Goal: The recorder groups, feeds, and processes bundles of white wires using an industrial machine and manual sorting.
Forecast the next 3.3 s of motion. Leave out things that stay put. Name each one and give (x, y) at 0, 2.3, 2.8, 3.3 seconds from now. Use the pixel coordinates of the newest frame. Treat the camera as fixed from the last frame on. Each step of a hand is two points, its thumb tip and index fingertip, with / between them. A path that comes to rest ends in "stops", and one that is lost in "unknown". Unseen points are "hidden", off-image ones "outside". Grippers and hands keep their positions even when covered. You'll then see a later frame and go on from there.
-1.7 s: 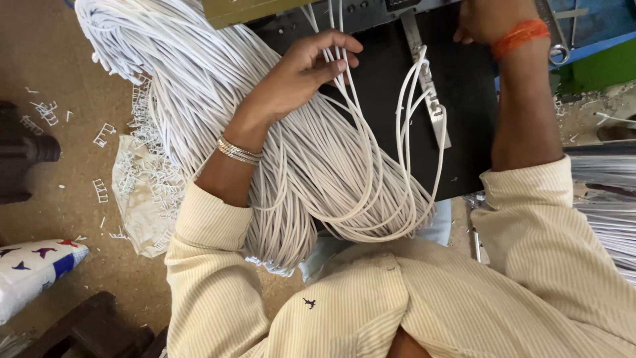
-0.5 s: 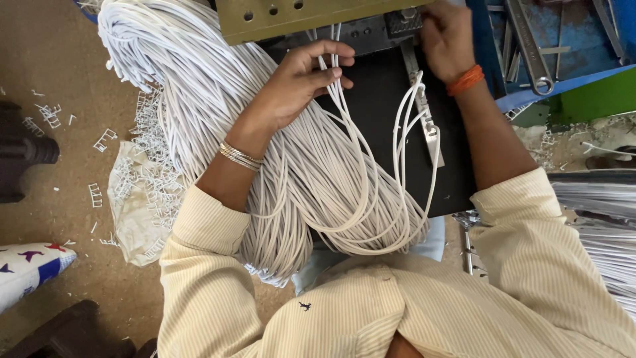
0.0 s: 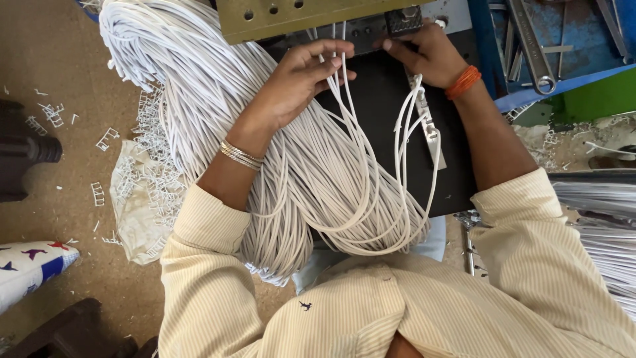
slotted metal jig bar: (423, 107) (373, 124) stops
small bunch of white wires: (357, 139) (357, 135) (289, 129) hidden
left hand: (337, 60)/(351, 50) (342, 60)/(356, 54) (293, 44)/(279, 95) (152, 272)/(165, 252)

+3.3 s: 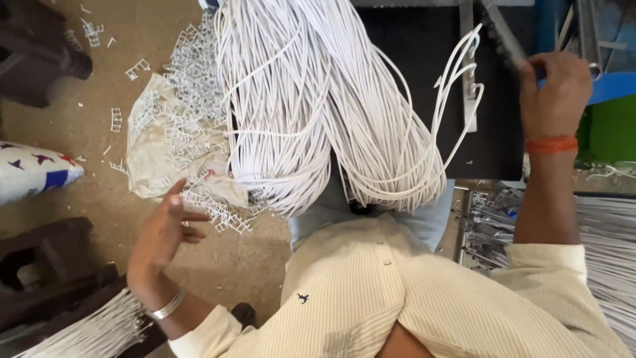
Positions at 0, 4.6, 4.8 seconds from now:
slotted metal jig bar: (505, 36) (519, 51) (510, 52)
left hand: (172, 195)/(185, 181) (380, 42)/(388, 43) (342, 189)/(354, 175)
right hand: (532, 66)/(541, 68) (519, 93)/(535, 69) (523, 95)/(523, 71)

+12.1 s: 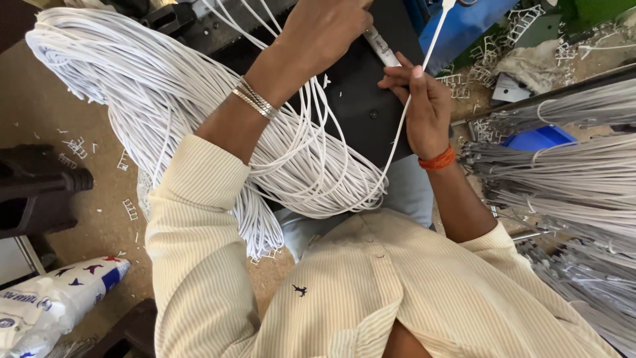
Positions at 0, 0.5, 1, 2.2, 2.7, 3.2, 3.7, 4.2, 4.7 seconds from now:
slotted metal jig bar: (372, 36) (377, 42) (383, 49) (358, 16) (357, 15) (353, 18) (358, 35) stops
small bunch of white wires: (320, 111) (344, 127) (334, 121) (340, 108) stops
left hand: (360, 22)/(363, 18) (429, 35)/(416, 23) (372, 33)/(367, 31) unknown
right hand: (420, 71)/(389, 73) (406, 74)/(388, 75) (402, 73)/(380, 78) (393, 78)/(387, 77) (390, 77)/(385, 78) (387, 77)/(382, 75) (400, 92)/(397, 85) (408, 148)/(388, 115) (403, 147)/(391, 111)

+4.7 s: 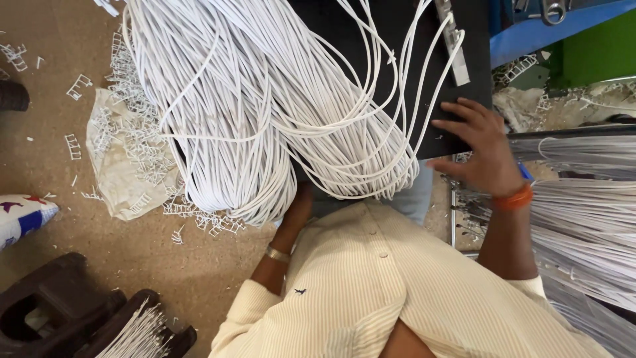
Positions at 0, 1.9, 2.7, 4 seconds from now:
left hand: (318, 190)/(315, 189) outside/(324, 6) outside/(327, 1) outside
right hand: (439, 153)/(443, 116) outside outside outside

